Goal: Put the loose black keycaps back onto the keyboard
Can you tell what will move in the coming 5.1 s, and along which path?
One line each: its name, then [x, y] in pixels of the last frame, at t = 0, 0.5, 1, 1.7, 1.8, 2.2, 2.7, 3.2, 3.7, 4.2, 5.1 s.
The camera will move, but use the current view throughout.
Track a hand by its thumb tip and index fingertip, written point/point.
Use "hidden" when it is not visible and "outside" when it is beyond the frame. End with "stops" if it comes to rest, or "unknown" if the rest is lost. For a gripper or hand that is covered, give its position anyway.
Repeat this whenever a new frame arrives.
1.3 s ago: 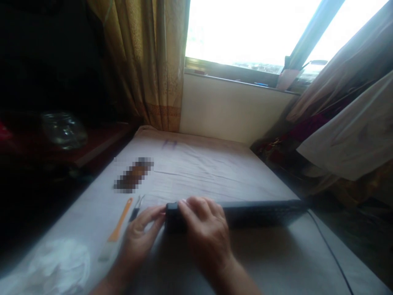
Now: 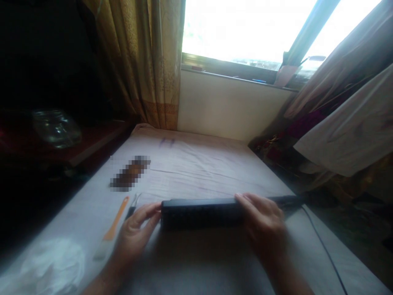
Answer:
black wired keyboard: [232, 212] [229, 212] [224, 209] [231, 209] [230, 209] [228, 213] [236, 214] [247, 218] [238, 216] [238, 217] [241, 219]
small pink wipe: hidden hidden hidden hidden hidden [173, 195] [177, 202] [178, 205] [153, 211] hidden hidden
left hand: [160, 214]/[161, 207] [158, 215]/[159, 207] [153, 213]/[155, 206] [161, 219]/[167, 211] [161, 219]/[167, 212] [159, 219]/[165, 212] [183, 209]/[185, 207] [184, 203]/[183, 210] [146, 207]/[150, 203] [157, 223]/[165, 219] [156, 234]/[163, 235]
right hand: [249, 207]/[236, 195] [226, 206]/[215, 197] [277, 206]/[261, 192] [253, 201]/[241, 190] [235, 201]/[222, 190] [186, 200]/[174, 194] [197, 211]/[181, 188] [196, 214]/[178, 194] [197, 205]/[185, 198] [197, 208]/[188, 198] [198, 210]/[188, 197]

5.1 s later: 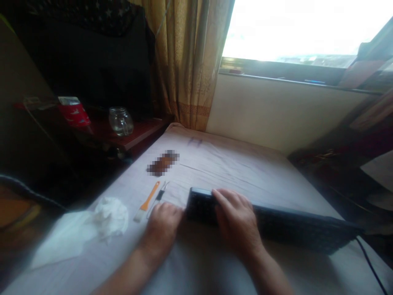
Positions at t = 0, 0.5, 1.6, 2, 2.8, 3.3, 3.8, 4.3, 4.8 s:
black wired keyboard: [265, 224] [266, 225] [265, 224] [264, 220] [250, 219] [255, 220] [250, 220] [252, 220] [252, 207]
small pink wipe: hidden hidden hidden [184, 204] [186, 204] [213, 210] [266, 232] [262, 235] [253, 211]
right hand: [220, 204]/[212, 190] [221, 205]/[212, 191] [221, 205]/[213, 191] [220, 199]/[211, 188] [207, 198]/[200, 192] [222, 206]/[215, 206] [270, 226]/[266, 224] [267, 228]/[262, 224] [256, 218]/[253, 206]

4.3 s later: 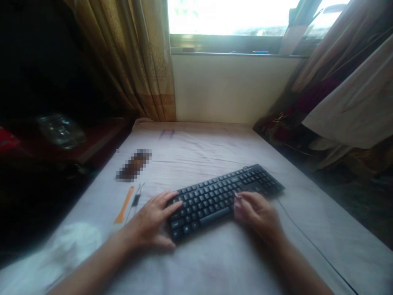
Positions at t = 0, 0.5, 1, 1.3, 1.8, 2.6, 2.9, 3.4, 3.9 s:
black wired keyboard: [226, 196] [222, 185] [215, 177] [210, 171] [209, 170] [209, 170] [209, 169] [214, 167] [221, 168]
small pink wipe: [238, 206] [222, 189] [205, 177] [196, 170] [168, 177] [187, 170] [207, 163] hidden hidden
left hand: [171, 246]/[181, 203] [172, 224]/[177, 199] [165, 197]/[171, 192] [165, 193]/[168, 183] [162, 193]/[168, 178] [162, 191]/[169, 180] [162, 192]/[168, 180] [184, 181]/[184, 170] [185, 183]/[188, 173]
right hand: [240, 198]/[237, 196] [227, 194]/[221, 185] [212, 181]/[204, 173] [202, 175]/[195, 169] [176, 183]/[167, 180] [191, 175]/[185, 172] [212, 167]/[206, 163] [218, 164]/[211, 160] [240, 158]/[234, 153]

